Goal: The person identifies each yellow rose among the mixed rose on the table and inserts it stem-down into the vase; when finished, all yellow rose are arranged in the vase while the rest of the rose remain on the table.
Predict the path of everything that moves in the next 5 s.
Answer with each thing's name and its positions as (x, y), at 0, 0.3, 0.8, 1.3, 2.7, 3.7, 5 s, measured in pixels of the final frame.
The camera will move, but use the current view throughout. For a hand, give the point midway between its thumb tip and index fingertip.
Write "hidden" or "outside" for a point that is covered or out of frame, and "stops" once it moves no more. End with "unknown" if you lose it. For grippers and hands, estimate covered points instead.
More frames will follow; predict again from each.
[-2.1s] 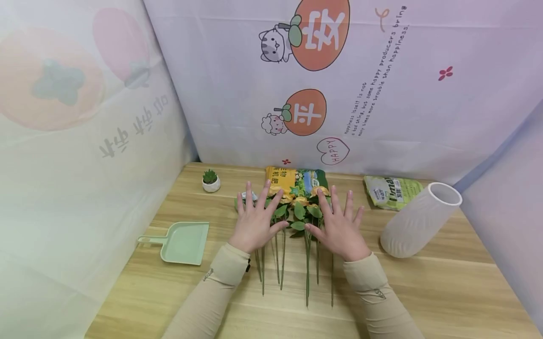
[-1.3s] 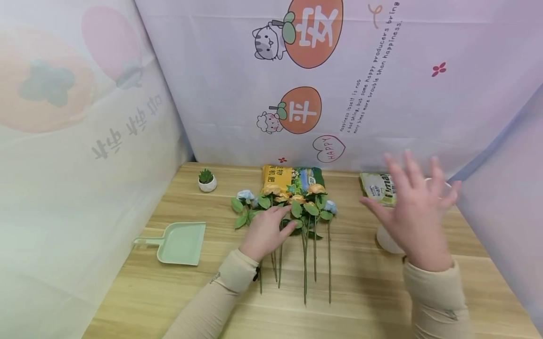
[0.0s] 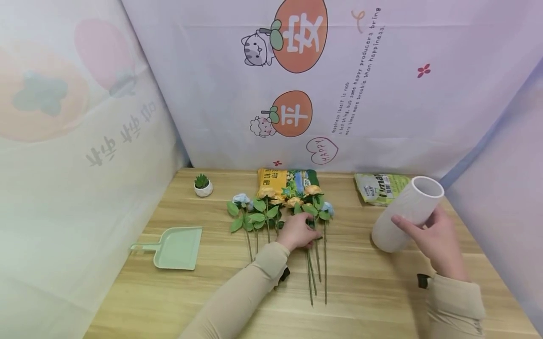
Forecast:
yellow rose: (315, 223) (315, 223) (322, 206) (342, 134) (422, 142) (423, 165) (418, 164)
left hand: (323, 226) (322, 227) (328, 213) (354, 148) (426, 163) (425, 177) (322, 186)

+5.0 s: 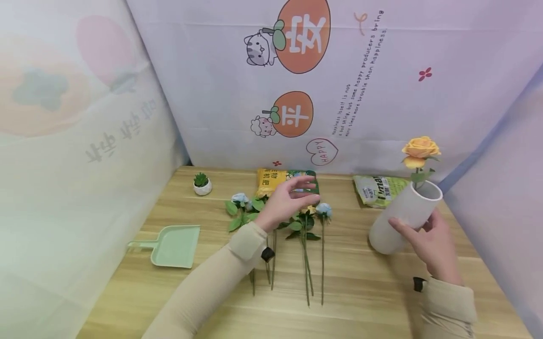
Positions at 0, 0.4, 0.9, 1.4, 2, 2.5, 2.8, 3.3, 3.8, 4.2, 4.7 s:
yellow rose: (267, 237) (267, 237) (267, 237) (265, 229) (266, 230) (265, 228) (265, 228) (270, 218) (300, 184) (347, 148) (392, 113)
left hand: (322, 187) (282, 202) (272, 222) (273, 227) (274, 232) (274, 232) (274, 232) (276, 222) (299, 191) (342, 162) (395, 131)

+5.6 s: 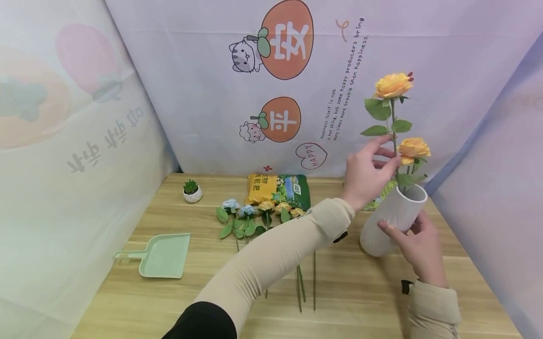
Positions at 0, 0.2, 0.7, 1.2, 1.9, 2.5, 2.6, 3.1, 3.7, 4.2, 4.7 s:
yellow rose: (394, 132) (398, 140) (399, 156) (399, 162) (400, 165) (404, 166) stops
left hand: (403, 147) (407, 157) (406, 174) (408, 179) (405, 184) (404, 183) (404, 184) (389, 190) (297, 210) (249, 233) (271, 239)

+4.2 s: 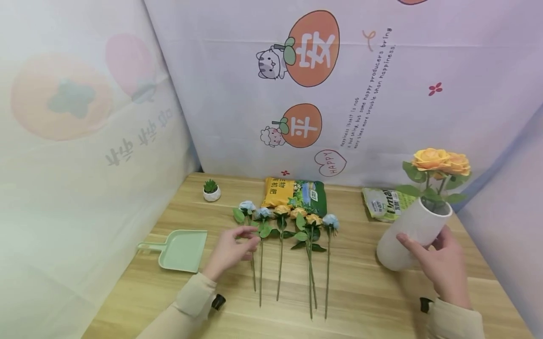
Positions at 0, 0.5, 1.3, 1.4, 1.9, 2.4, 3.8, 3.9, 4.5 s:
yellow rose: (282, 246) (282, 246) (281, 246) (279, 247) (278, 247) (278, 244) (301, 177) (310, 167) (371, 135)
left hand: (265, 234) (286, 242) (289, 242) (287, 241) (284, 242) (284, 242) (307, 179) (317, 171) (379, 139)

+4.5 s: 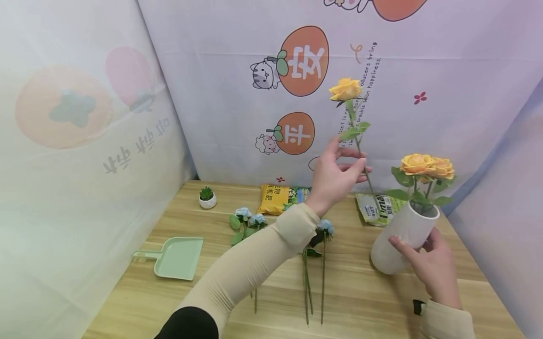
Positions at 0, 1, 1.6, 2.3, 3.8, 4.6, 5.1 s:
yellow rose: (357, 141) (396, 150) (408, 166) (399, 168) (411, 188) stops
left hand: (367, 145) (406, 155) (415, 177) (406, 166) (414, 200) (412, 206) (380, 210)

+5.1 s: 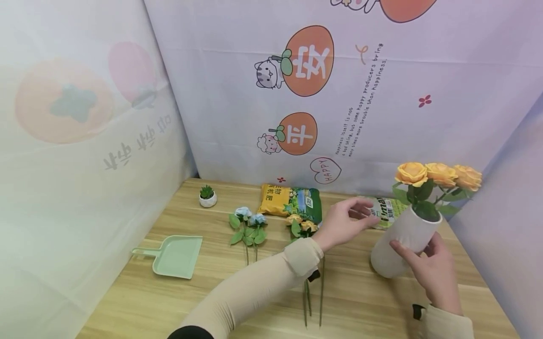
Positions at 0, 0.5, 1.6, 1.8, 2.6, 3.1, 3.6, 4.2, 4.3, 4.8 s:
yellow rose: (308, 233) (308, 233) (308, 233) (306, 263) (300, 263) (298, 263) (298, 258) (306, 248) (308, 245) (310, 241)
left hand: (382, 213) (333, 219) (312, 246) (313, 248) (307, 252) (307, 253) (306, 251) (310, 243) (310, 242) (314, 236)

